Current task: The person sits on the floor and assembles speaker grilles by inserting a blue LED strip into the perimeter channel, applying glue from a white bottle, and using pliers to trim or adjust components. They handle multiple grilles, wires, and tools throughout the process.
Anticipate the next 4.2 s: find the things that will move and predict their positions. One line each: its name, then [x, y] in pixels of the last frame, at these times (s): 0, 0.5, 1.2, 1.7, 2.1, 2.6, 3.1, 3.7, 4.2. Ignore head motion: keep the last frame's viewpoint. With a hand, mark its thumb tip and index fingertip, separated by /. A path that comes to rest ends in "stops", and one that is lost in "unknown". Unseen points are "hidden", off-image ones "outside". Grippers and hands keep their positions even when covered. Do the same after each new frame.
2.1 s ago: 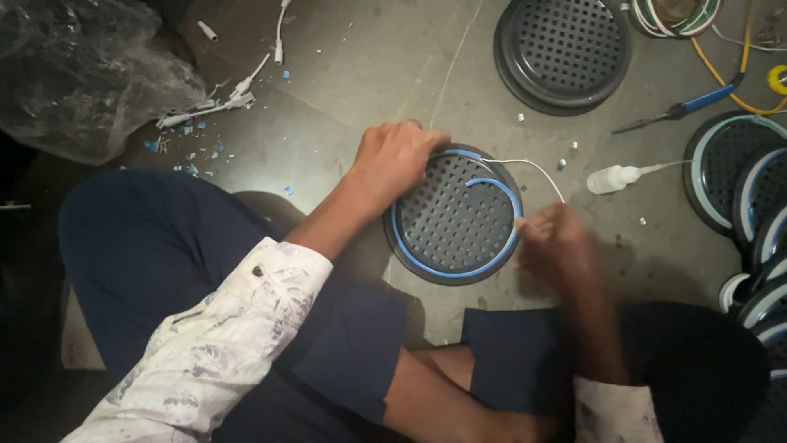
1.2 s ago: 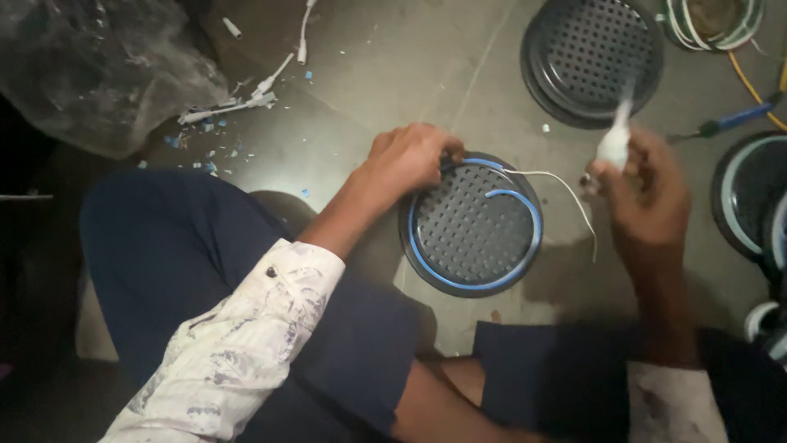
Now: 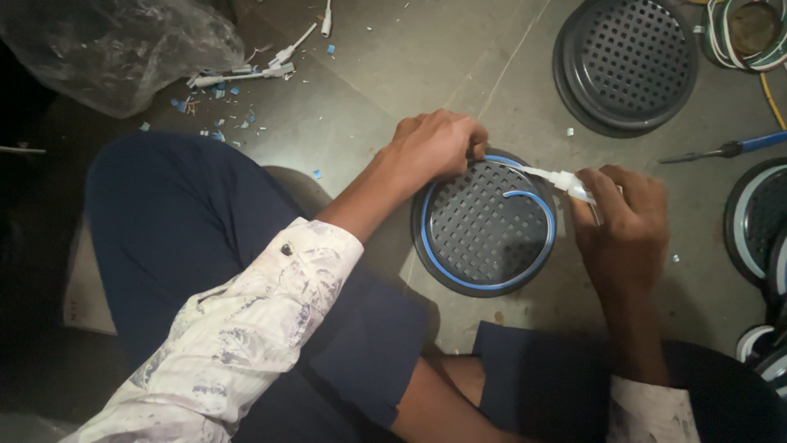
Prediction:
black round speaker grille with blue LED strip: [484, 223] [486, 223] [483, 220] [487, 222] [487, 203] stops
white glue bottle with long nozzle: [578, 187] [597, 194] [631, 194] [579, 213] [588, 220] [619, 187] [588, 181] [565, 163] [569, 163]
left hand: [460, 161]/[478, 150] [459, 165]/[478, 150] [456, 165]/[477, 151] [481, 208]/[484, 157] [490, 161]/[507, 138] [452, 144]/[486, 134] [456, 147]/[482, 132] [460, 144]/[480, 131] [460, 151]/[481, 132]
right hand: [577, 197]/[586, 181] [591, 205]/[608, 190] [612, 201]/[636, 189] [571, 215]/[590, 211] [579, 215]/[595, 215] [608, 193]/[629, 176] [579, 191]/[597, 171] [562, 177]/[574, 157] [572, 180]/[585, 160]

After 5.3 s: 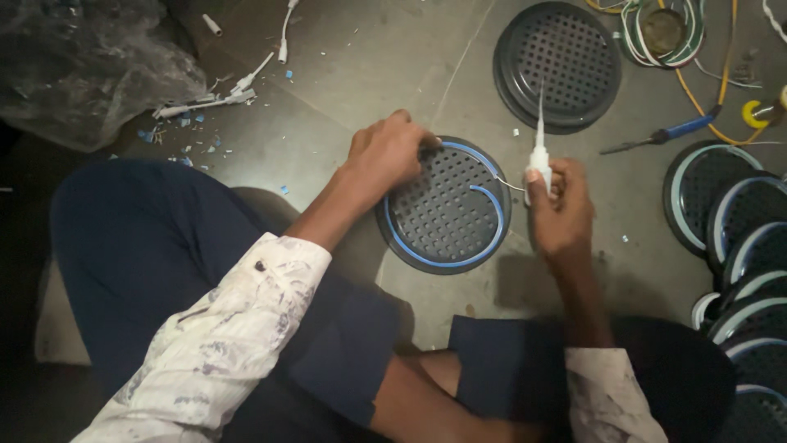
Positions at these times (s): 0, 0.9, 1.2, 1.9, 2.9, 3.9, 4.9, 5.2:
black round speaker grille with blue LED strip: [444, 204] [453, 214] [455, 216] [454, 218] [452, 218] [455, 220] [464, 213] [466, 214]
white glue bottle with long nozzle: [539, 172] [548, 200] [551, 192] [529, 183] [521, 178] [556, 188] [567, 196] [563, 195]
left hand: [416, 160]/[436, 141] [430, 149]/[434, 136] [425, 162]/[450, 147] [419, 168]/[448, 149] [417, 171]/[446, 149] [416, 174]/[449, 151] [435, 155]/[449, 138] [429, 159]/[454, 146]
right hand: [533, 175]/[543, 165] [538, 203]/[555, 197] [543, 193]/[560, 186] [520, 193]/[533, 171] [519, 190]/[529, 169] [544, 188]/[559, 177] [557, 204]/[577, 191] [552, 198]/[568, 184]

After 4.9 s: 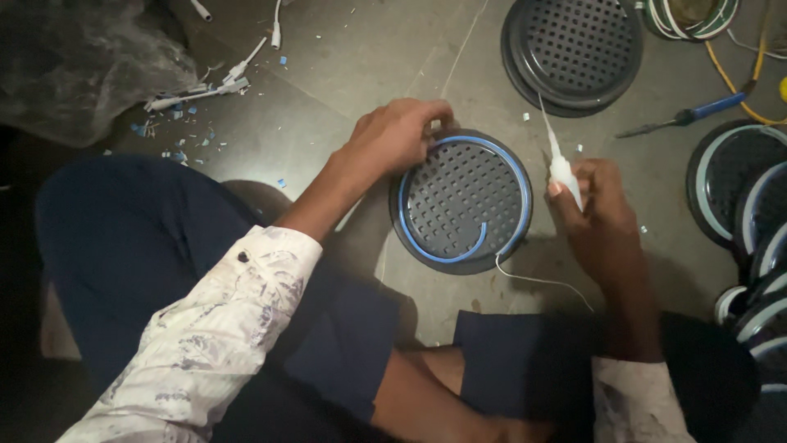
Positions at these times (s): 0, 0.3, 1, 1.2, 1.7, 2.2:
white glue bottle with long nozzle: [566, 181] [561, 180] [542, 166] [536, 162] [534, 157] [563, 170]
right hand: [556, 190]/[577, 175] [550, 183]/[567, 168] [533, 177]/[548, 157] [530, 175]/[544, 154] [526, 172]/[539, 152] [553, 177]/[568, 164]

